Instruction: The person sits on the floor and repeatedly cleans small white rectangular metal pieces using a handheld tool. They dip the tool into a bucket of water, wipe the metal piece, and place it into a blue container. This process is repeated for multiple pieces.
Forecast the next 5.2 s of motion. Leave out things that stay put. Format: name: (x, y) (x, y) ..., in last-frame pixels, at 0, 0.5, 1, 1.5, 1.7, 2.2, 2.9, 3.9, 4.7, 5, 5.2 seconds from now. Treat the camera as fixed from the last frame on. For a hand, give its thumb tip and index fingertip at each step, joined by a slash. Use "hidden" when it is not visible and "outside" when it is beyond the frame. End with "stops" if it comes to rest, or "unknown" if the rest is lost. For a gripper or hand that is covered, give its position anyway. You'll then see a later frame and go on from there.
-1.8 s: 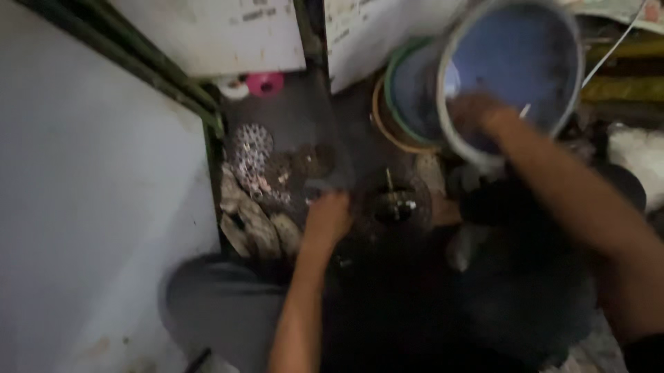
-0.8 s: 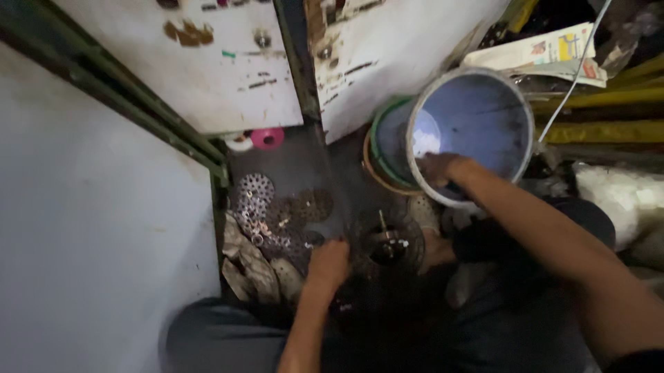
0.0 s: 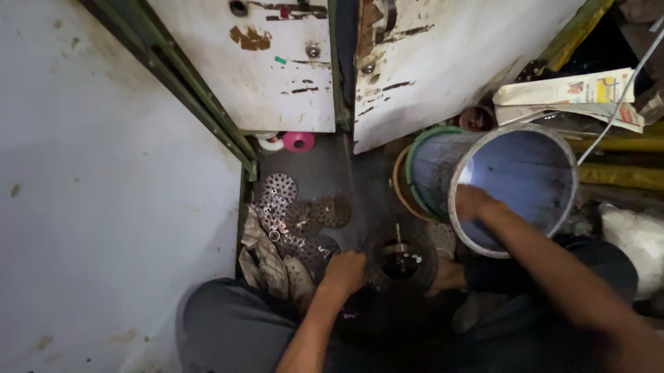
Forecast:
thin metal hand tool: hidden hidden (547, 232) (413, 255) (425, 251) (409, 269) hidden hidden hidden hidden hidden
small white rectangular piece: hidden hidden (490, 216) (427, 259) (408, 272) (382, 249) (389, 257) (391, 251) (395, 252) (396, 254) hidden
left hand: (367, 271)/(360, 268) (369, 274)/(361, 268) (373, 269)/(362, 264) (402, 261)/(406, 253) (404, 274)/(404, 258) (382, 254)/(377, 240) (391, 259)/(389, 250) (393, 255)/(392, 247) stops
right hand: (448, 209)/(449, 204) (468, 175)/(474, 168) (493, 228)/(494, 202) (405, 270)/(408, 257) (406, 265)/(406, 255) (408, 260)/(402, 262) (401, 262)/(397, 250) (403, 256)/(403, 246) (401, 257)/(398, 246) stops

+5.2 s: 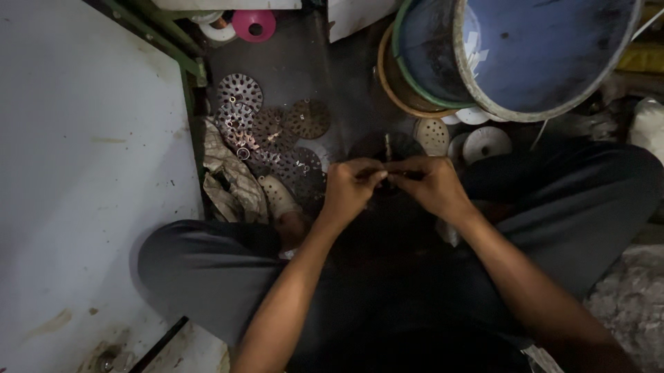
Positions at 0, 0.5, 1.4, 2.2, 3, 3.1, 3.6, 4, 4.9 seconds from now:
dark round metal assembly with spindle: (388, 167) (388, 167) (389, 160) (376, 164) (373, 168) (372, 167) (366, 168) stops
thin metal hand tool: hidden hidden (437, 186) (412, 161) (397, 160) (396, 159) (389, 164) stops
left hand: (387, 172)/(383, 164) (393, 174)/(385, 152) (383, 172)/(376, 172) (356, 172)/(360, 160) (363, 168)/(360, 156) (365, 169)/(362, 154) (364, 172)/(364, 153) stops
right hand: (392, 178)/(388, 165) (401, 175)/(400, 166) (405, 167)/(405, 159) (395, 165)/(402, 134) (379, 169)/(384, 151) (377, 167)/(379, 152) (373, 169)/(372, 152) (372, 173)/(374, 150) (376, 174)/(376, 160)

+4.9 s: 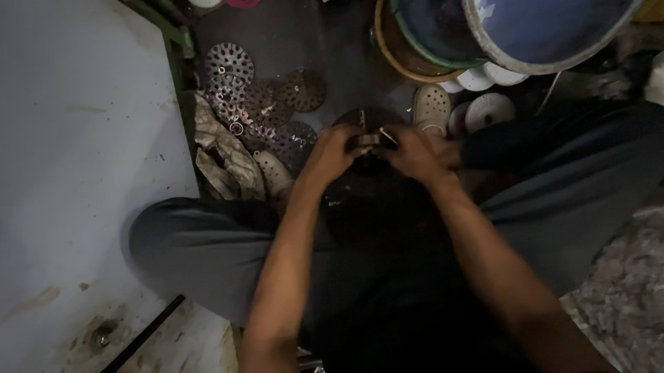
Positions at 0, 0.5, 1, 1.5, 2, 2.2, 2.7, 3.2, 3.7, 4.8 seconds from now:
dark round metal assembly with spindle: (366, 148) (375, 145) (413, 140) (438, 120) (410, 125) (383, 126) (390, 132) (396, 157) (427, 153) (408, 154)
thin metal hand tool: (391, 138) hidden hidden hidden hidden hidden hidden hidden (447, 33) (444, 17)
left hand: (365, 150)/(365, 130) (370, 155)/(366, 119) (363, 162)/(352, 134) (435, 154)/(424, 110) (378, 143)/(368, 111) (357, 141)/(342, 122) (358, 146)/(352, 132) (372, 164)/(356, 134) (329, 172)/(319, 139) (392, 127)/(375, 139)
right hand: (376, 151)/(376, 135) (394, 139)/(406, 96) (480, 7)/outside (459, 65)/(451, 54) (462, 61)/(452, 51) (458, 60)/(449, 50) (446, 68)/(437, 53) (449, 55)/(447, 44) (450, 49)/(441, 39) (451, 38)/(440, 25)

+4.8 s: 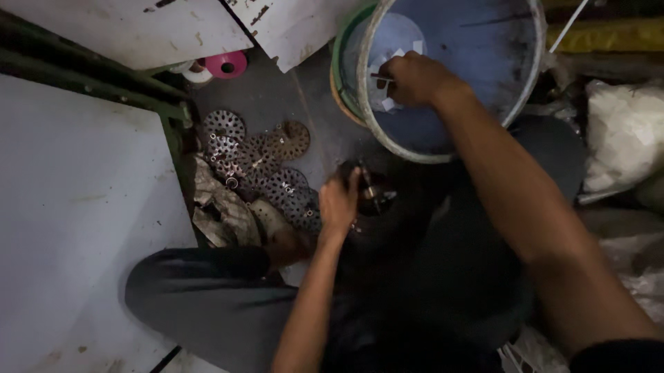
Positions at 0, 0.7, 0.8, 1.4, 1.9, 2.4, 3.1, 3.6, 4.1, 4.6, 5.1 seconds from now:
dark round metal assembly with spindle: (373, 197) (355, 198) stops
thin metal hand tool: (385, 78) (390, 48) (395, 44) (413, 247) (383, 255) (402, 227) (392, 229) (397, 224) (391, 233) (398, 207) (390, 203)
small white rectangular piece: hidden hidden hidden (349, 223) (334, 234) (356, 218) (347, 218) (356, 213) (352, 212) (358, 199) (362, 219)
left hand: (357, 173)/(346, 184) (303, 239)/(315, 227) (309, 232)/(321, 230) (306, 224)/(312, 219) (321, 229)/(322, 226) (257, 250)/(304, 293) (270, 265)/(315, 345) (345, 239)/(348, 244) (343, 230)/(331, 244) (329, 220)/(329, 222) (344, 220)/(342, 202)
right hand: (394, 94)/(384, 84) (395, 57)/(387, 47) (395, 54)/(389, 38) (357, 215)/(365, 210) (336, 236)/(345, 228) (358, 216)/(353, 208) (348, 218)/(348, 216) (359, 217)/(362, 210) (350, 217)/(357, 214) (367, 200)/(361, 192) (365, 218)/(348, 209)

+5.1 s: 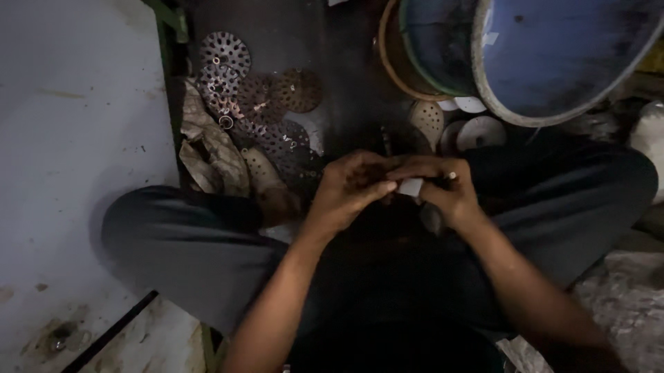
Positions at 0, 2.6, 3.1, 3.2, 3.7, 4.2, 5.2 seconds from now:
thin metal hand tool: (443, 176) hidden hidden hidden hidden (428, 171) (439, 159)
small white rectangular piece: (410, 186) hidden hidden hidden hidden (405, 166) (368, 159)

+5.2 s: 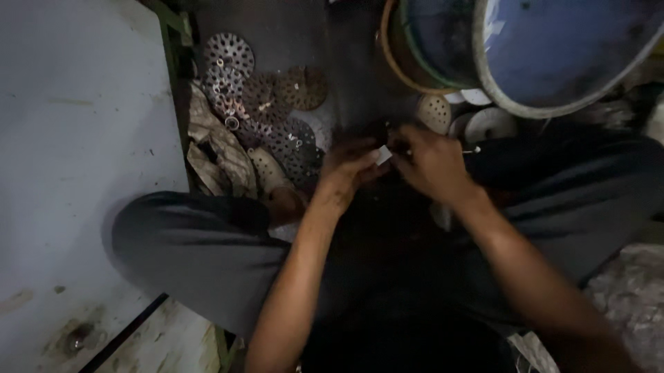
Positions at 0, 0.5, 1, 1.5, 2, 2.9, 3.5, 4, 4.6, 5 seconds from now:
dark round metal assembly with spindle: (390, 157) (390, 157) (390, 157) (390, 157) (390, 157) (406, 157) (394, 154) stops
thin metal hand tool: (456, 152) (426, 141) (441, 148) (458, 155) (479, 153) (436, 187) (452, 168) (466, 152) (432, 156) (429, 158)
left hand: (376, 151)/(377, 144) (368, 148)/(368, 142) (384, 157)/(383, 152) (379, 155)/(380, 148) (397, 162)/(397, 152) (384, 165)/(390, 148) (372, 176)/(385, 147) (374, 176)/(387, 146) (394, 161)/(392, 146) (391, 157)/(384, 138)
right hand: (396, 156)/(396, 139) (413, 143)/(404, 125) (400, 161)/(399, 148) (396, 159)/(392, 148) (410, 160)/(407, 149) (410, 161)/(412, 155) (395, 166)/(409, 146) (420, 156)/(406, 137) (408, 158)/(401, 140) (408, 157)/(397, 138)

